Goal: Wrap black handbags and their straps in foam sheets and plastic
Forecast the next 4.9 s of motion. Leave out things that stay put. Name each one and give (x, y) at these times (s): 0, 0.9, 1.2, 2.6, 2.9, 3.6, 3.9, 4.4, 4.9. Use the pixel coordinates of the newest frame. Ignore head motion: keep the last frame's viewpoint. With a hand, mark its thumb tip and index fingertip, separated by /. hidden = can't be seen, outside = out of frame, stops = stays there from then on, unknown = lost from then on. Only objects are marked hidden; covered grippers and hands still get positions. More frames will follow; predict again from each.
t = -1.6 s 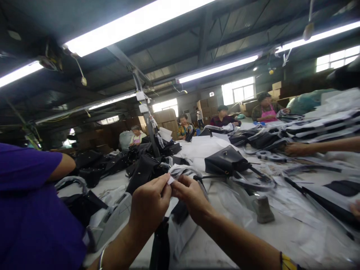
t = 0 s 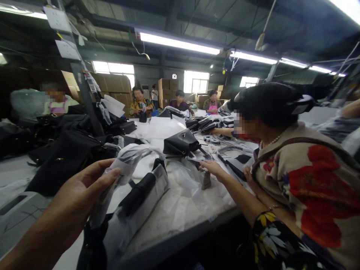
black handbag wrapped in white foam: (129, 202) (129, 202) (129, 201) (137, 199) (130, 199) (127, 199) (127, 203) (134, 201) (138, 198)
left hand: (123, 167)/(119, 162) (122, 169)/(115, 163) (125, 169)/(120, 162) (126, 171)/(129, 167) unknown
right hand: (199, 162)/(201, 168) (212, 180)/(212, 183) (211, 183)/(211, 183) (135, 178)/(134, 175) (134, 176)/(139, 165) (130, 170)/(135, 163) (131, 168)/(136, 166) (131, 164)/(133, 156) (123, 161)/(128, 153)

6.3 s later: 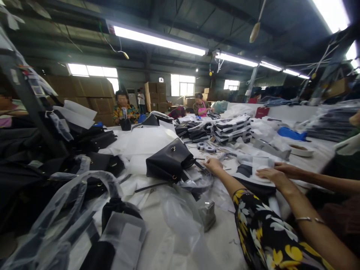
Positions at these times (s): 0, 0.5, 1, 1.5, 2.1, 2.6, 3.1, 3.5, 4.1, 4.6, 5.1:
small brown hang tag with string: hidden (209, 157) (204, 191) hidden hidden hidden hidden hidden hidden hidden hidden
right hand: (205, 162)/(207, 161) (210, 143)/(210, 146) (199, 173)/(199, 177) unknown

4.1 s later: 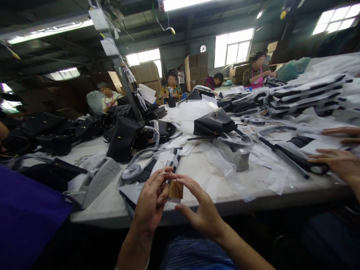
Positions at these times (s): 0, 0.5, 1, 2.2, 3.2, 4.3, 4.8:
black handbag wrapped in white foam: (147, 175) (147, 175) (147, 175) (147, 175) (164, 184) (173, 196) (184, 182)
small brown hang tag with string: (176, 191) (179, 194) (181, 191) (160, 176) (187, 177) (191, 177) (190, 173)
left hand: (167, 172)/(170, 169) (167, 172)/(170, 169) (166, 174)/(170, 171) (116, 181)/(116, 181) (168, 167)/(173, 157) (160, 173)/(165, 162) unknown
right hand: (178, 205)/(178, 182) (189, 192)/(181, 183) (191, 194)/(183, 191) (149, 166)/(152, 171) (165, 163)/(169, 176) (189, 180)/(193, 170) (185, 180)/(190, 170)

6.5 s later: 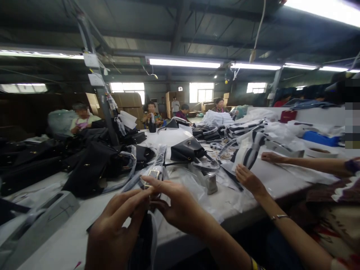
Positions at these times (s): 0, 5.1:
right hand: (152, 203)/(143, 178) (202, 149)/(199, 149)

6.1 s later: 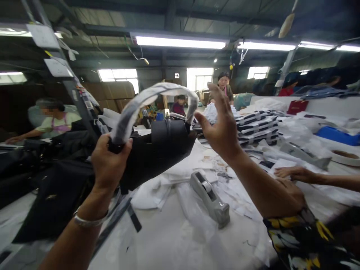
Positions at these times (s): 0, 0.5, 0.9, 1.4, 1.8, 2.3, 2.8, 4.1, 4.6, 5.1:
black handbag with gold clasp: (155, 152) outside outside (127, 262) outside outside (135, 264) (137, 269) stops
white foam sheet: hidden hidden hidden hidden hidden hidden hidden hidden (166, 147) (127, 194)
right hand: (200, 116)/(201, 95) (148, 219)/(152, 198) unknown

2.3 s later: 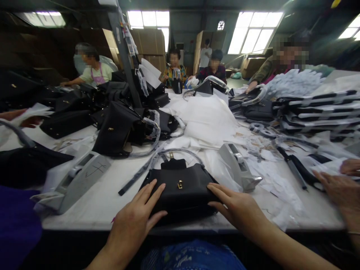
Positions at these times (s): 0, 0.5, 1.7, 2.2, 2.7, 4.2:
white foam sheet: hidden hidden hidden (201, 113) (170, 141) (172, 182)
left hand: (164, 207)/(164, 183) (160, 208)/(178, 199) unknown
right hand: (213, 199)/(205, 186) (195, 203)/(182, 196) (179, 164)/(179, 159) (206, 109)/(210, 108) (182, 160)/(171, 158) (191, 211)/(175, 195)

